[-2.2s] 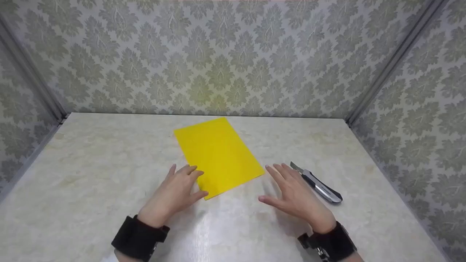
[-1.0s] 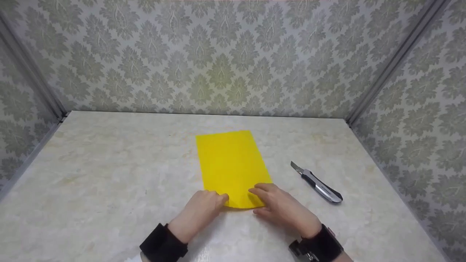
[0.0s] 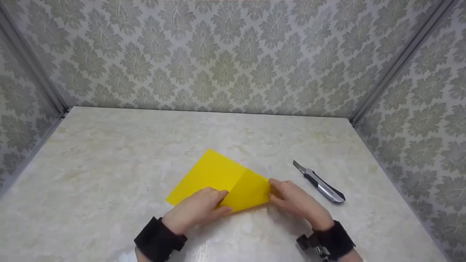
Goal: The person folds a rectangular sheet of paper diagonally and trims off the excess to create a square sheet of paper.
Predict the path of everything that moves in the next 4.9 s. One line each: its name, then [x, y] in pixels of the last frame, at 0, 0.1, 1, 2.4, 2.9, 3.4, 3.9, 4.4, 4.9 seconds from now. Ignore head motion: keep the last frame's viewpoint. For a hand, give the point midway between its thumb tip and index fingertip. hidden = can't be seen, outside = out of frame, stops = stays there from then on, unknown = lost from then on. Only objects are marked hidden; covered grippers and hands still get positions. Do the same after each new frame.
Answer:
yellow sheet of paper: [221, 183] [222, 183] [227, 189] [226, 195] stops
right hand: [264, 193] [263, 187] [243, 215] [236, 214] [234, 214] [232, 221] [231, 222] unknown

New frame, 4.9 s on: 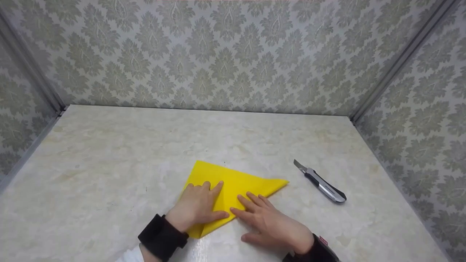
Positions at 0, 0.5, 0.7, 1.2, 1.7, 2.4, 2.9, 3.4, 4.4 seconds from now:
yellow sheet of paper: [226, 194] [227, 194] [227, 194] [225, 192] [222, 194] [222, 194] [222, 194] [221, 192] [223, 223]
left hand: [221, 197] [222, 197] [222, 197] [226, 218] [229, 236] [226, 238] [224, 243] [220, 239] [244, 193]

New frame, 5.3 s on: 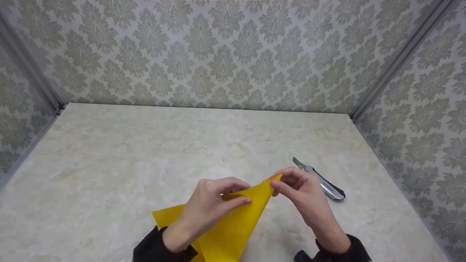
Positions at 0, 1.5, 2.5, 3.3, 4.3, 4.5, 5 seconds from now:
yellow sheet of paper: [226, 226] [225, 226] [229, 214] [231, 214] [251, 218] stops
left hand: [248, 193] [246, 195] [231, 186] [231, 186] [238, 193] [242, 194] [247, 183]
right hand: [266, 178] [270, 179] [293, 167] [293, 162] [279, 169] [280, 166] [275, 164]

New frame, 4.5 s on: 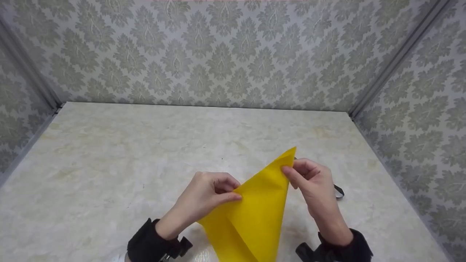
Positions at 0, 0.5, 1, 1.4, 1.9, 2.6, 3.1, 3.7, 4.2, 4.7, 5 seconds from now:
left hand: [240, 192] [246, 182] [273, 155] [273, 154] [270, 153] [269, 154] [268, 153] [256, 175] [254, 184] [258, 184] [258, 186]
right hand: [278, 164] [273, 162] [266, 165] [265, 167] [264, 168] [263, 171] [261, 171] [267, 168] [275, 164] [281, 158] [286, 158]

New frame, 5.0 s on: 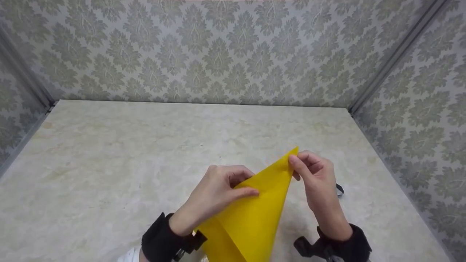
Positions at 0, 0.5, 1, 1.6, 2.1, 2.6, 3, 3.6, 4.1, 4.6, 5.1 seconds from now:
yellow sheet of paper: [249, 213] [257, 206] [258, 196] [259, 193] [260, 193] [263, 197] [257, 206] [247, 216] [236, 198] [226, 178] [227, 172]
left hand: [257, 186] [251, 189] [245, 175] [247, 173] [247, 174] [249, 180] [250, 167] [243, 162] [209, 137] [170, 119] [163, 117]
right hand: [285, 158] [301, 150] [282, 154] [280, 157] [280, 157] [279, 159] [267, 169] [252, 181] [253, 178] [267, 172] [273, 167]

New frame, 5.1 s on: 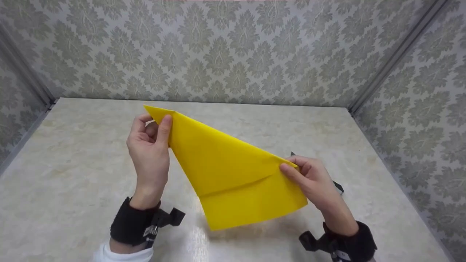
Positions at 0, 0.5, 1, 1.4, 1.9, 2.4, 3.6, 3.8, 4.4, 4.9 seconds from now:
yellow sheet of paper: [228, 170] [232, 164] [241, 156] [241, 155] [241, 154] [239, 153] [250, 189] [241, 203] [236, 206] [224, 190]
left hand: [165, 115] [168, 115] [213, 138] [212, 138] [211, 137] [208, 132] [235, 157] [230, 148] [223, 148] [192, 127]
right hand: [273, 166] [281, 158] [291, 148] [291, 149] [291, 149] [290, 151] [265, 168] [255, 176] [249, 183] [257, 175]

